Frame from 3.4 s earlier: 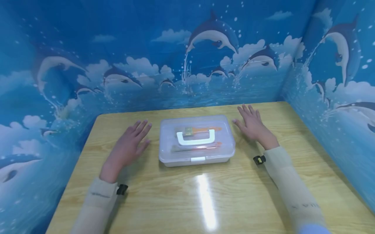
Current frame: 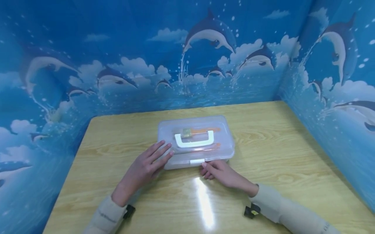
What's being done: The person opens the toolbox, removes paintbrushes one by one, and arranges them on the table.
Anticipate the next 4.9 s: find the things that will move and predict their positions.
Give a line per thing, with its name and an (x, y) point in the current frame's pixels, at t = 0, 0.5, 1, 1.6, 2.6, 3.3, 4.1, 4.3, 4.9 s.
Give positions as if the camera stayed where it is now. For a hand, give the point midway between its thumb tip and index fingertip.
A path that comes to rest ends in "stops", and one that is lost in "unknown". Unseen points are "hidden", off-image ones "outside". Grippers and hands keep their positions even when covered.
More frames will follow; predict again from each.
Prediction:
right hand: (202, 168) (201, 165) (201, 164) (200, 164) (201, 169) (201, 171) (201, 176) stops

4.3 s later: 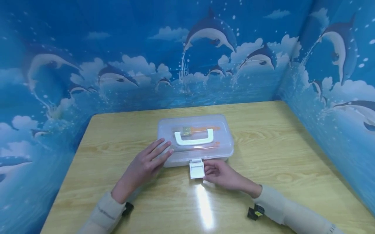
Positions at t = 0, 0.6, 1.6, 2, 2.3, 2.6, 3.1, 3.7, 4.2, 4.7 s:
right hand: (200, 174) (201, 174) (205, 172) (206, 172) (210, 164) (217, 150) (222, 146) stops

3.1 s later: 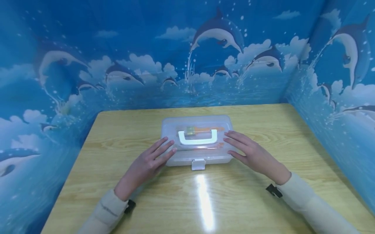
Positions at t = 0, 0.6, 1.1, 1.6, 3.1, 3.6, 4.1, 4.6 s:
left hand: (170, 157) (170, 157) (170, 155) (170, 155) (168, 156) (166, 160) (162, 169) (159, 172)
right hand: (226, 147) (226, 147) (226, 147) (226, 147) (225, 144) (225, 139) (226, 135) (226, 130)

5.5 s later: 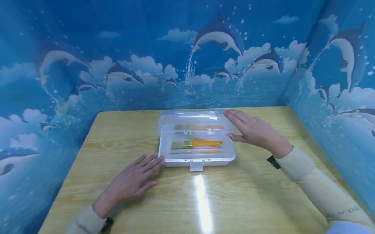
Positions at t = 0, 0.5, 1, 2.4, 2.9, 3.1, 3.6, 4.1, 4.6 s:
translucent plastic toolbox: (196, 138) (196, 138) (196, 137) (197, 133) (196, 130) stops
right hand: (226, 125) (225, 121) (225, 117) (225, 106) (223, 95) (223, 92) (220, 88) (222, 86) (223, 85)

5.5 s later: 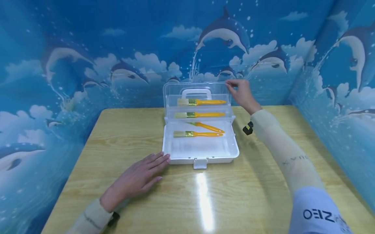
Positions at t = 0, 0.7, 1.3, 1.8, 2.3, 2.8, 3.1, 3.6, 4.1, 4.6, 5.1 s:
right hand: (224, 83) (223, 83) (222, 85) (220, 89) (219, 92) (220, 99) (221, 100) (221, 100) (222, 100) (228, 99) (228, 103)

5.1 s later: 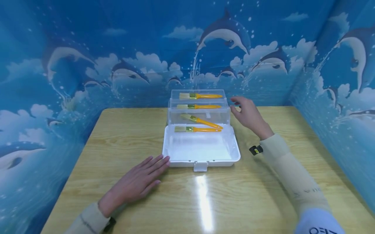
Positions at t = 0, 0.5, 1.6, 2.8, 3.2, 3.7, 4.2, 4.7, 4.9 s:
right hand: (229, 103) (220, 113) (207, 128) (200, 130) stops

